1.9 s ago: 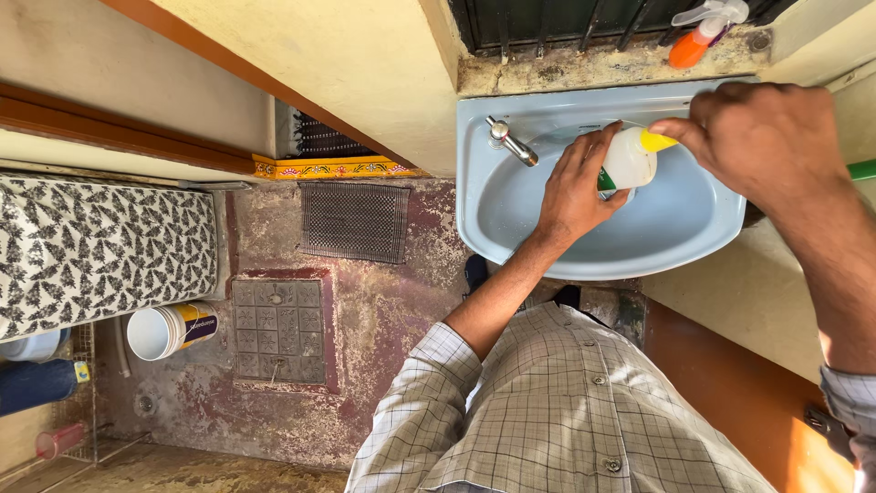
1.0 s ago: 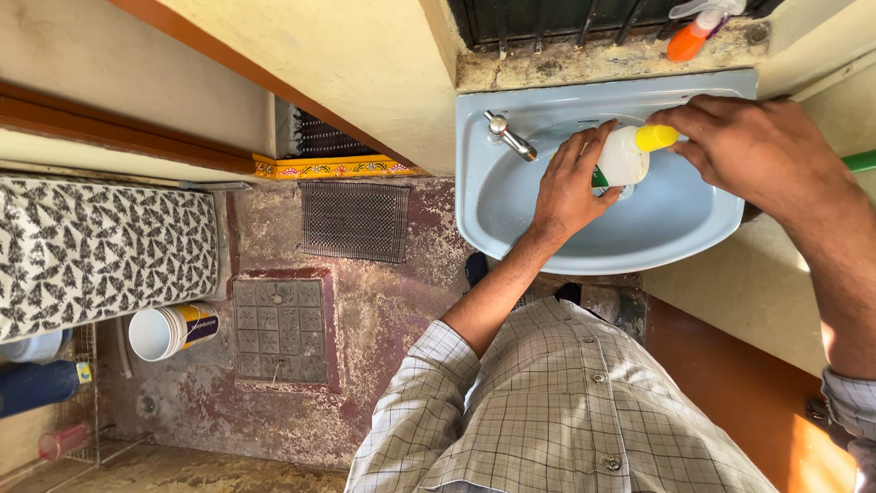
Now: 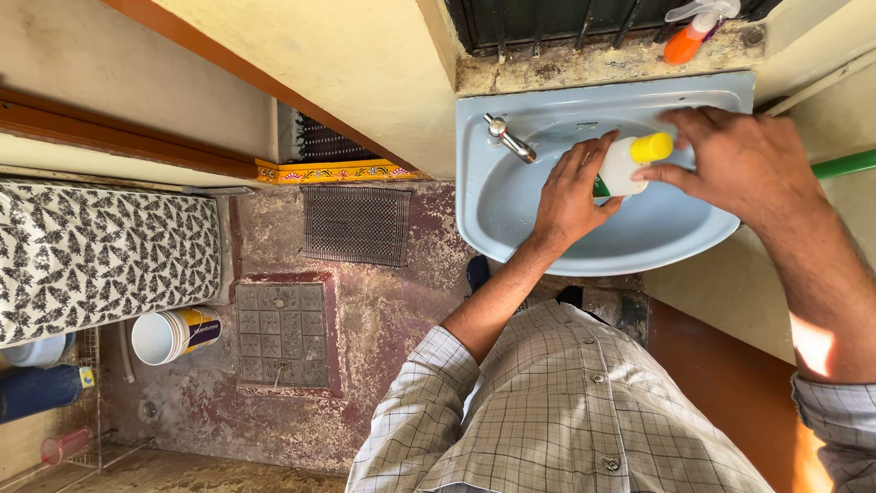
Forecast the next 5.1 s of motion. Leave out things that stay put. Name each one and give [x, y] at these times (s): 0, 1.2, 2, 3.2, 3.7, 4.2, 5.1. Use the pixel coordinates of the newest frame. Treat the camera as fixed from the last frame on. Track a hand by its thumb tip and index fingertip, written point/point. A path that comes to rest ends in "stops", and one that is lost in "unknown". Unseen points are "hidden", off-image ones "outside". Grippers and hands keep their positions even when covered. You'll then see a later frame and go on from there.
white floor cleaner bottle with yellow cap: [620, 168] [617, 184] [603, 188] [510, 203] [583, 216] [692, 156] [583, 36]
left hand: [619, 197]/[614, 130] [612, 205]/[613, 148] [618, 194]/[584, 160] [507, 217]/[504, 169] [513, 229]/[517, 206] [534, 238]/[536, 221] [535, 233]/[533, 219]
right hand: [648, 178]/[673, 119] [642, 187]/[653, 157] [615, 210]/[623, 187] [515, 220]/[545, 203] [576, 227]/[606, 225] [677, 172]/[713, 159] [586, 56]/[612, 20]

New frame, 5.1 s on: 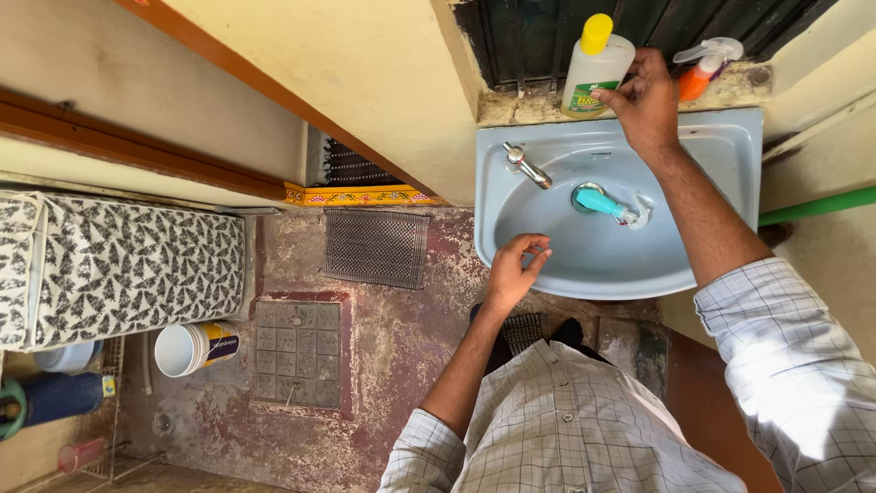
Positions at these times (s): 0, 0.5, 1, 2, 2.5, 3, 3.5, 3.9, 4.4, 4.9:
teal spray bottle with white trigger: [606, 205] [606, 205] [604, 204] [606, 228] [584, 224] [571, 216] [592, 222] [609, 243] [630, 252] [620, 240]
left hand: [548, 254]/[547, 240] [562, 243]/[563, 230] [581, 248]/[579, 234] [613, 241]/[606, 182] [601, 229]/[601, 218] [588, 216]/[594, 200] [611, 231]/[594, 206] [617, 247]/[595, 202] [628, 265]/[614, 241] [615, 255]/[608, 231]
right hand: [598, 90]/[623, 58] [627, 157]/[644, 141] [623, 229]/[626, 203] [610, 232]/[610, 214] [595, 212]/[601, 199] [580, 221]/[596, 198] [580, 236]/[596, 209] [605, 219]/[600, 213] [623, 208]/[613, 215] [595, 205]/[600, 220]

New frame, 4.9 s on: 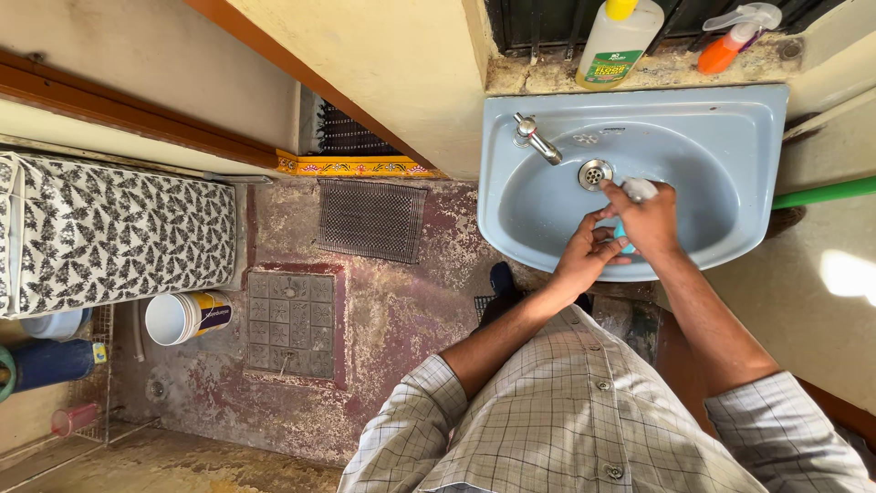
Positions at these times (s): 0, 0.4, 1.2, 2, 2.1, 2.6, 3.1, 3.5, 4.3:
teal spray bottle with white trigger: [628, 222] [621, 214] [641, 216] [681, 220] [696, 222] [732, 222] [721, 215] [725, 222] [737, 267]
left hand: [622, 237]/[615, 212] [612, 232]/[619, 218] [627, 233]/[634, 219] [658, 243]/[664, 224] [670, 249]/[674, 225] [712, 253]/[720, 223] [698, 239]/[712, 223] [708, 251]/[721, 235] [723, 300]/[730, 271]
right hand: [606, 185]/[610, 200] [595, 183]/[602, 194] [623, 180]/[625, 192] [680, 181]/[683, 200] [696, 180]/[694, 204] [727, 179]/[738, 192] [721, 171]/[722, 195] [721, 181]/[732, 198] [727, 227]/[739, 248]

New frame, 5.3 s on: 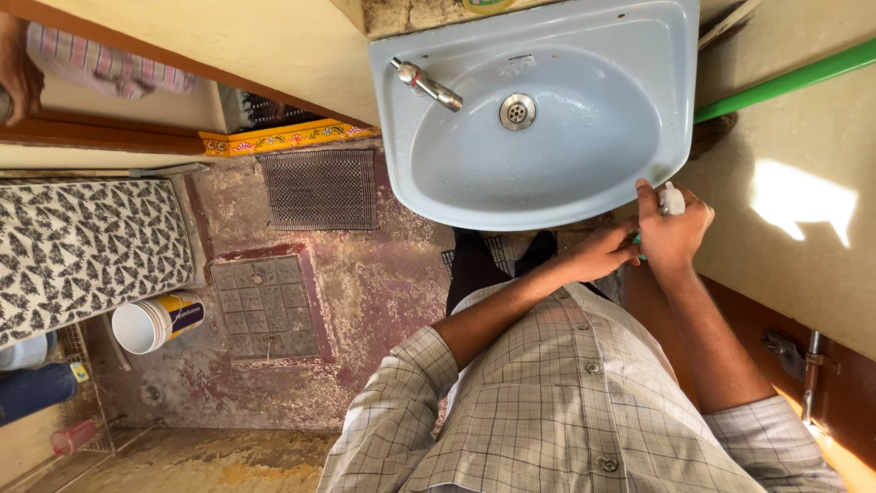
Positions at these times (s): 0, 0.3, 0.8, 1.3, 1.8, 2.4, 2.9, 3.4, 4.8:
teal spray bottle with white trigger: [654, 223] [649, 229] [621, 227] [583, 203] [532, 164] [511, 158] [501, 151] [455, 150] [368, 180]
left hand: [644, 250]/[651, 224] [635, 254]/[642, 231] [607, 245]/[613, 225] [576, 240]/[574, 215] [526, 189]/[519, 168] [515, 177]/[507, 158] [502, 175]/[503, 163] [447, 176]/[462, 155] [367, 182]/[364, 144]
right hand: [641, 185]/[648, 205] [637, 186]/[648, 212] [618, 180]/[620, 200] [559, 168]/[573, 185] [500, 128]/[510, 138] [481, 120]/[494, 127] [478, 112]/[491, 129] [434, 128]/[458, 118] [353, 168]/[367, 148]

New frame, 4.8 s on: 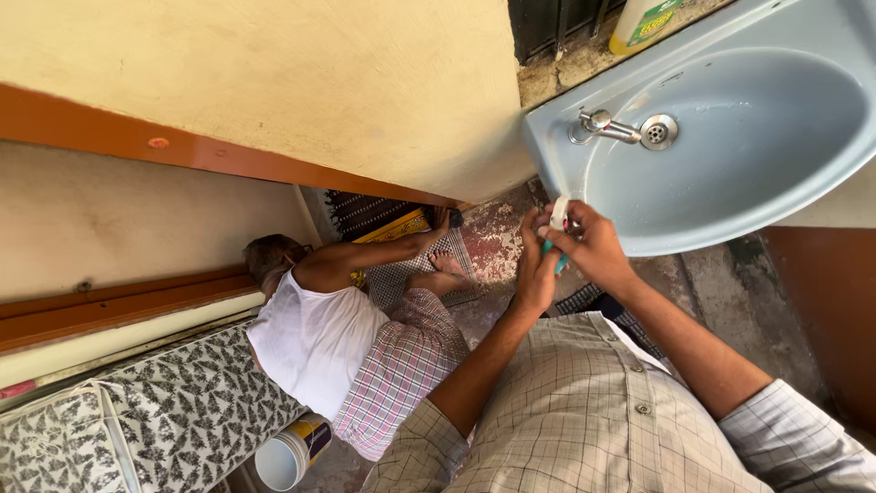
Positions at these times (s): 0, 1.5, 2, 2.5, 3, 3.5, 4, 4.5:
teal spray bottle with white trigger: [556, 238] [565, 226] [577, 205] [545, 157] [533, 147] [546, 160] [524, 161] [520, 157]
left hand: [555, 241]/[532, 208] [576, 240]/[577, 217] [601, 215]/[589, 196] [574, 155]/[564, 139] [562, 143]/[549, 140] [575, 153]/[563, 136] [556, 158]/[528, 154] [539, 148]/[527, 146]
right hand: [546, 230]/[548, 209] [575, 240]/[581, 203] [590, 221]/[606, 181] [606, 210]/[616, 184] [628, 213]/[635, 198] [630, 217]/[635, 201] [626, 223]/[629, 206] [628, 224]/[630, 208]

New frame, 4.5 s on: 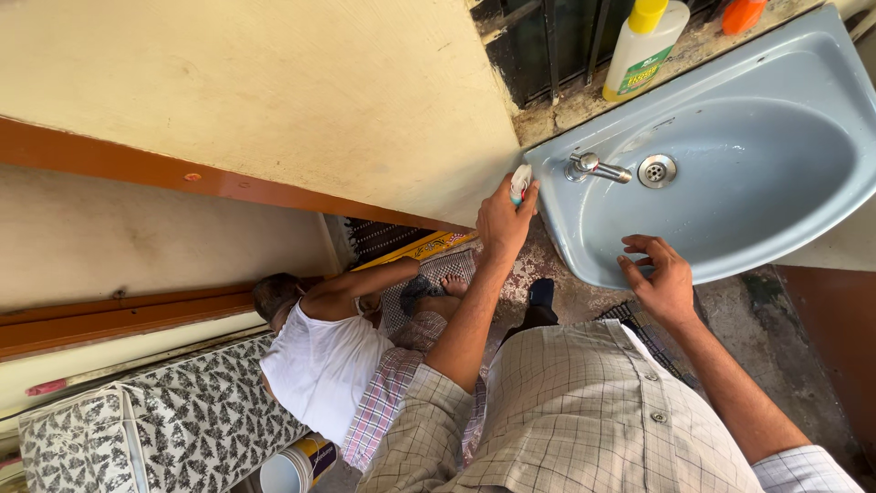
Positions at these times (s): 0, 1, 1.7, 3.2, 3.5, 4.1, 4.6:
teal spray bottle with white trigger: [519, 192] [529, 231] [549, 262] [622, 278] [630, 263] [648, 248] [672, 223]
left hand: [536, 184]/[526, 181] [546, 223]/[535, 214] [561, 262]/[551, 257] [640, 285]/[621, 275] [656, 277]/[633, 258] [677, 262]/[651, 246] [700, 240]/[675, 239]
right hand: [624, 259]/[626, 244] [622, 260]/[626, 246] [624, 259]/[628, 247] [724, 293]/[724, 282] [744, 284]/[747, 271] [758, 275]/[760, 263] [756, 279]/[762, 267]

